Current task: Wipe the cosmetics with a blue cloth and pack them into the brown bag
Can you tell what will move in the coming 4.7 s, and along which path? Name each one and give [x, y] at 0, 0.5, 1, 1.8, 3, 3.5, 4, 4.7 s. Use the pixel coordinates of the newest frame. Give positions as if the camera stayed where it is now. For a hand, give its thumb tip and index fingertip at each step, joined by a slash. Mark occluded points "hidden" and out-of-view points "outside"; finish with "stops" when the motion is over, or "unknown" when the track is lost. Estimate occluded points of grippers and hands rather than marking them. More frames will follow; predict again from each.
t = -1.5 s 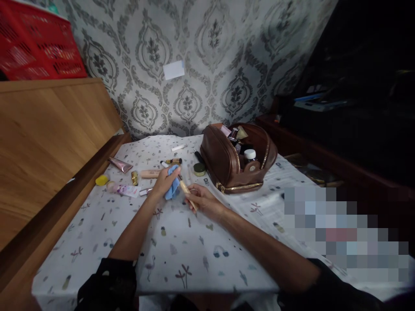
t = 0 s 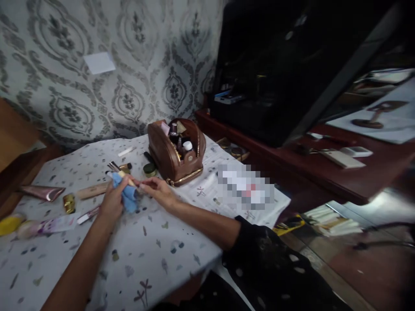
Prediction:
blue cloth: [126, 194] [130, 206] [129, 205] [128, 207] [160, 153] [160, 156] stops
beige tube with metallic cap: [132, 181] [141, 187] [148, 184] [145, 188] [199, 166] [210, 137] [198, 124] [191, 125]
brown cosmetics bag: [176, 153] [176, 153] [176, 153] [176, 153] [184, 147] [181, 148] stops
left hand: [132, 176]/[133, 180] [143, 188]/[139, 197] [147, 194]/[145, 197] [144, 189]/[145, 198] [159, 152]/[170, 142] [161, 152]/[166, 143] stops
right hand: [138, 185]/[141, 184] [140, 186]/[142, 188] [145, 173]/[152, 176] [144, 176]/[149, 179] [209, 168]/[204, 158] [220, 142]/[220, 131] [202, 123]/[200, 116] [195, 123]/[188, 121]

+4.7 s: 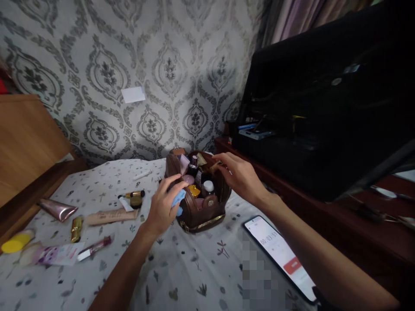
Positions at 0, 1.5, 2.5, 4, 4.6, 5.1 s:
beige tube with metallic cap: [214, 166] [208, 162] [206, 162] [209, 170] stops
right hand: [219, 165]/[211, 160] [202, 154]/[193, 146] [204, 152]/[198, 150] [203, 159]/[202, 159] [205, 163]/[201, 160] [206, 160]/[198, 155]

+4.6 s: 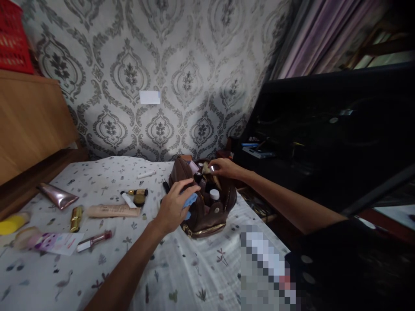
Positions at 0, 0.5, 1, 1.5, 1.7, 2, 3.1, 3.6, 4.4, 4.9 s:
blue cloth: [190, 203] [190, 202] [190, 202] [188, 201] [189, 200] [188, 200] [138, 192] [164, 193] [139, 197] [122, 200]
black cosmetic tube: [166, 187] [166, 187] [166, 187] [166, 187] [166, 187] [166, 187] [166, 187] [166, 186] [154, 190] [154, 190]
left hand: [183, 201]/[200, 188] [186, 199]/[201, 188] [186, 199]/[201, 188] [190, 199]/[199, 186] [189, 199]/[200, 186] [188, 200]/[198, 184] [137, 197]/[138, 190] [159, 192]/[168, 189] [140, 185]/[148, 180] [129, 192]/[125, 187]
right hand: [211, 171]/[208, 168] [213, 169]/[206, 163] [210, 164]/[206, 159] [191, 203]/[197, 183] [188, 214]/[202, 194] [188, 216]/[200, 199] [159, 241]/[150, 240] [161, 240]/[152, 241] stops

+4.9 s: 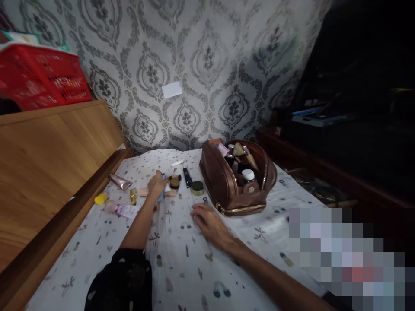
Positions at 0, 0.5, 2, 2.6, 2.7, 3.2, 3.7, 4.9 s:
blue cloth: [162, 186] [182, 207] [183, 211] [168, 200] [172, 196] [217, 187] [213, 190] [207, 192]
left hand: [166, 179]/[163, 175] [189, 192]/[187, 179] [179, 189]/[184, 185] [168, 180]/[172, 175] [173, 176]/[177, 172] [214, 171]/[231, 165] [211, 171]/[225, 164] [203, 174]/[216, 165]
right hand: [196, 217]/[190, 218] [187, 204]/[185, 201] [194, 211]/[188, 207] [194, 214]/[186, 210] [193, 215]/[185, 211] [186, 222]/[185, 215] [187, 221]/[184, 215] [191, 217]/[185, 216]

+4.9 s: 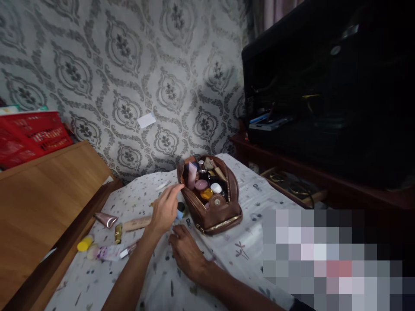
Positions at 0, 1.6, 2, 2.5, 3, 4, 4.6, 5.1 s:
blue cloth: [179, 215] [124, 251] [105, 252] [82, 268] [101, 266] [158, 260] [161, 260] [161, 266]
round cream-colored jar: [91, 251] [91, 251] [91, 251] [91, 251] [114, 246] [167, 236] [170, 239] [168, 243]
left hand: [173, 197]/[184, 186] [119, 229]/[123, 221] [103, 229]/[106, 226] [87, 240]/[82, 240] unknown
right hand: [174, 244]/[169, 244] [173, 241]/[170, 243] [173, 242]/[170, 242] [173, 241]/[170, 243] [175, 242]/[169, 245] [168, 246]/[164, 229] [170, 247]/[164, 231] [169, 253]/[164, 237]

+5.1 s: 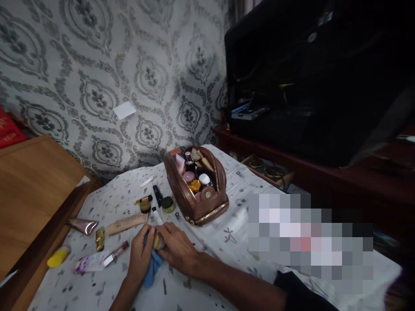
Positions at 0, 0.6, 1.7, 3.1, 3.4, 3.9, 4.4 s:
blue cloth: [152, 267] [149, 234] [115, 223] [139, 215] [161, 227] [155, 246] [153, 253]
gold bottle with black cap: [145, 200] [145, 200] [145, 200] [140, 196] [147, 203] [164, 217] [164, 222]
left hand: [154, 229]/[155, 237] [153, 202]/[153, 205] [112, 203]/[115, 202] [136, 200]/[137, 198] [161, 222]/[160, 223] [156, 218]/[164, 218] [151, 219]/[157, 222]
right hand: [160, 250]/[153, 235] [159, 253]/[155, 239] [160, 233]/[155, 227] [160, 232]/[156, 227] [164, 231]/[158, 215] [159, 227]/[161, 222] [159, 223]/[161, 221]

